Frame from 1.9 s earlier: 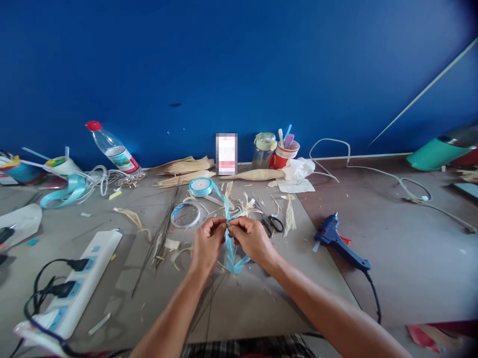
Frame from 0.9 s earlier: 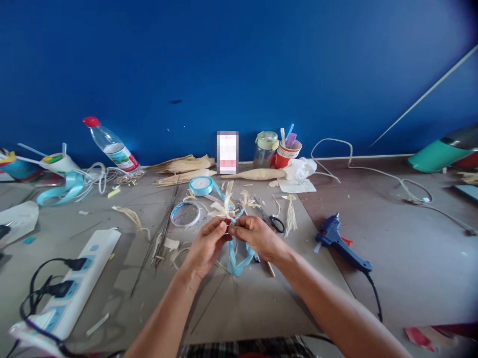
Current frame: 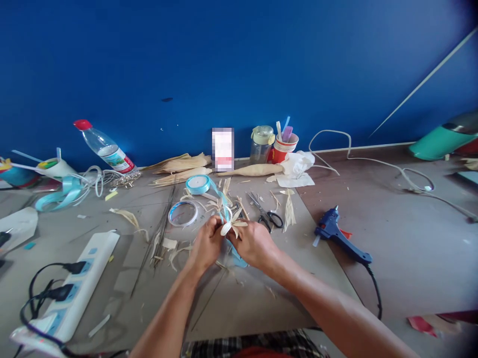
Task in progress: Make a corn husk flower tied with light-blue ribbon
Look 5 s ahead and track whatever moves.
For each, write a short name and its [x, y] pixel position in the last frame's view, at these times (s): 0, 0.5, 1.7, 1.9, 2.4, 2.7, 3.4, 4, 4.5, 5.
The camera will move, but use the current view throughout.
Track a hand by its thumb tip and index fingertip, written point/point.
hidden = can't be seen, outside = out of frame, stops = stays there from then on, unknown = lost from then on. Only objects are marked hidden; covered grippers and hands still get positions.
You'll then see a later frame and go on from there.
corn husk flower on ribbon-wrapped wire stem: [230, 224] [211, 224] [213, 228] [208, 215] [204, 211] [214, 210] [226, 219] [217, 210] [216, 203] [216, 204]
light-blue ribbon trailing from its roll: [236, 257] [232, 263] [231, 259] [232, 258] [225, 263] [225, 264] [230, 261] [230, 259] [230, 258] [226, 261]
left hand: [227, 227]/[226, 232] [224, 226]/[227, 221] [228, 226]/[226, 216] [222, 220]/[221, 218] [217, 220]/[215, 222] [220, 221]/[219, 226] [228, 226]/[227, 227] [224, 221]/[219, 227] [223, 220]/[217, 226] [218, 225]/[215, 228]
right hand: [232, 233]/[231, 237] [232, 235]/[228, 240] [231, 229]/[232, 234] [226, 230]/[231, 236] [221, 235]/[229, 239] [222, 237]/[230, 239] [228, 232]/[229, 238] [227, 235]/[228, 242] [226, 236]/[222, 243] [223, 235]/[229, 237]

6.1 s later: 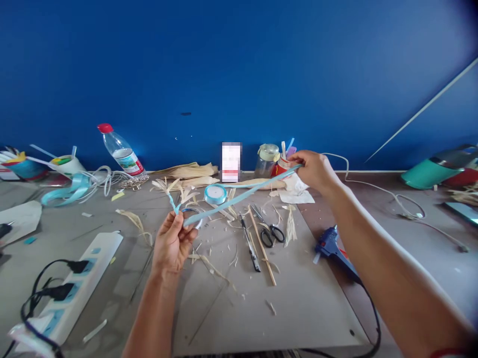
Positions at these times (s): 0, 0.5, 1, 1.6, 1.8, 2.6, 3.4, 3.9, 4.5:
corn husk flower on ribbon-wrapped wire stem: [171, 195] [181, 191] [180, 194] [191, 198] [198, 198] [203, 201] [202, 201] [200, 199] [198, 201]
small corn husk flower on bare wire: hidden hidden [208, 209] [232, 191] [222, 203] [218, 205] [210, 213] [211, 213] [217, 215]
light-blue ribbon trailing from its roll: [243, 195] [237, 230] [199, 221] [220, 227] [214, 230] [214, 229] [213, 233] [213, 233] [257, 200]
left hand: [185, 216]/[181, 217] [192, 214]/[189, 218] [188, 211]/[185, 216] [197, 215]/[194, 219] [204, 218]/[198, 221] [208, 217]/[202, 222] [208, 218]/[202, 222] [206, 217]/[198, 222] [204, 215]/[196, 221]
right hand: [293, 165]/[287, 162] [243, 166]/[238, 168] [194, 205]/[192, 208] [233, 193]/[234, 199] [216, 210]/[220, 220] [215, 208]/[219, 217] [214, 218]/[212, 222] [215, 218]/[213, 222] [213, 219]/[216, 226]

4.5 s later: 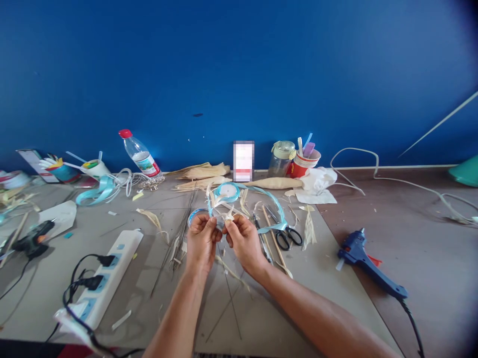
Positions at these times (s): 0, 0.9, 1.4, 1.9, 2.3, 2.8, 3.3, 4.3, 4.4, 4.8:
corn husk flower on ribbon-wrapped wire stem: [211, 202] [213, 202] [215, 202] [220, 205] [222, 204] [221, 202] [221, 203] [227, 207] [226, 207] [227, 203]
small corn husk flower on bare wire: [230, 216] [237, 217] [238, 220] [238, 218] [241, 216] [237, 217] [234, 215] [240, 210] [240, 210] [243, 215]
left hand: [217, 216]/[209, 221] [218, 218]/[213, 220] [219, 219]/[215, 222] [223, 220]/[219, 222] [225, 222]/[222, 219] [224, 221]/[220, 218] [222, 221]/[219, 218] [229, 222]/[227, 220] [229, 223]/[226, 220] [225, 222]/[223, 220]

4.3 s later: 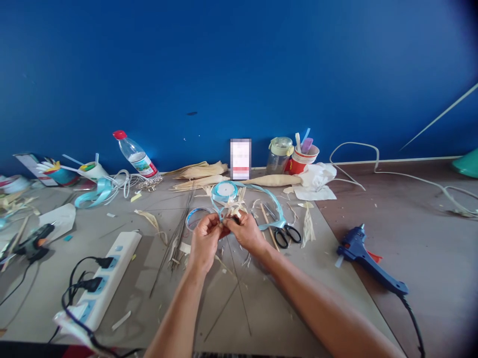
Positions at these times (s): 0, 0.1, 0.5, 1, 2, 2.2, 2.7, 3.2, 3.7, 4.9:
corn husk flower on ribbon-wrapped wire stem: [223, 207] [222, 207] [222, 203] [221, 202] [222, 202] [222, 202] [217, 208] [215, 207] [220, 219] [213, 220]
small corn husk flower on bare wire: [236, 210] [235, 210] [239, 215] [244, 216] [242, 214] [242, 216] [240, 219] [257, 214] hidden hidden
light-blue ribbon trailing from its roll: [274, 200] [274, 200] [273, 200] [228, 225] [226, 224] [225, 225] [223, 225] [228, 224] [228, 231] [271, 203]
left hand: [225, 222]/[223, 219] [225, 223]/[222, 220] [221, 222]/[219, 220] [223, 223]/[222, 220] [217, 221]/[215, 220] [216, 222]/[216, 218] [216, 222]/[215, 220] [209, 223]/[213, 220] [221, 228]/[224, 230] [221, 231]/[223, 235]
right hand: [226, 220]/[226, 223] [225, 221]/[226, 223] [227, 218]/[226, 221] [229, 215]/[227, 217] [228, 216]/[226, 221] [228, 216]/[225, 220] [226, 219]/[224, 225] [241, 209]/[243, 208] [224, 218]/[221, 223] [222, 222]/[220, 225]

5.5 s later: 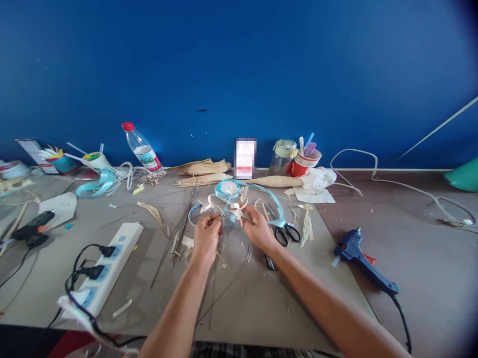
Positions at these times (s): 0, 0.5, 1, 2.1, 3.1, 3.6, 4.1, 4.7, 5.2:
light-blue ribbon trailing from its roll: [231, 221] [232, 225] [249, 212] [242, 257] stops
right hand: [240, 215]/[235, 209] [240, 236]/[237, 220] [255, 213]/[244, 205] [257, 217]/[260, 228] [220, 213]/[223, 217] [223, 211]/[223, 215] stops

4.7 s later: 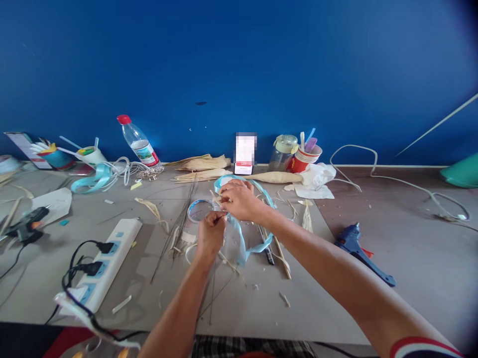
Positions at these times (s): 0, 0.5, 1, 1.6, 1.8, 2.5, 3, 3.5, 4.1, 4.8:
corn husk flower on ribbon-wrapped wire stem: [217, 204] [216, 204] [214, 205] [211, 210] [210, 209] [206, 204] [207, 204] [214, 206] [216, 206] [218, 204]
small corn husk flower on bare wire: [239, 205] [239, 205] [239, 205] [239, 205] [239, 205] [239, 205] [239, 205] [239, 205] [239, 205] [257, 218]
light-blue ribbon trailing from its roll: [245, 254] [245, 254] [244, 256] [241, 257] [242, 257] [241, 255] [243, 228] [254, 190] [231, 208] [234, 212]
left hand: [226, 218]/[228, 219] [225, 218]/[228, 217] [227, 217]/[226, 223] [228, 217]/[224, 224] [228, 215]/[223, 223] [218, 213]/[220, 213] [220, 213]/[222, 214] [226, 219]/[227, 218] [232, 219]/[231, 224] [236, 218]/[230, 225]
right hand: [223, 204]/[223, 209] [224, 205]/[224, 210] [223, 208]/[223, 213] [223, 210]/[221, 216] [224, 209]/[222, 215] [230, 229]/[231, 221] [244, 230]/[233, 219] [278, 169]/[271, 165] [234, 164]/[231, 161] [237, 217]/[230, 207]

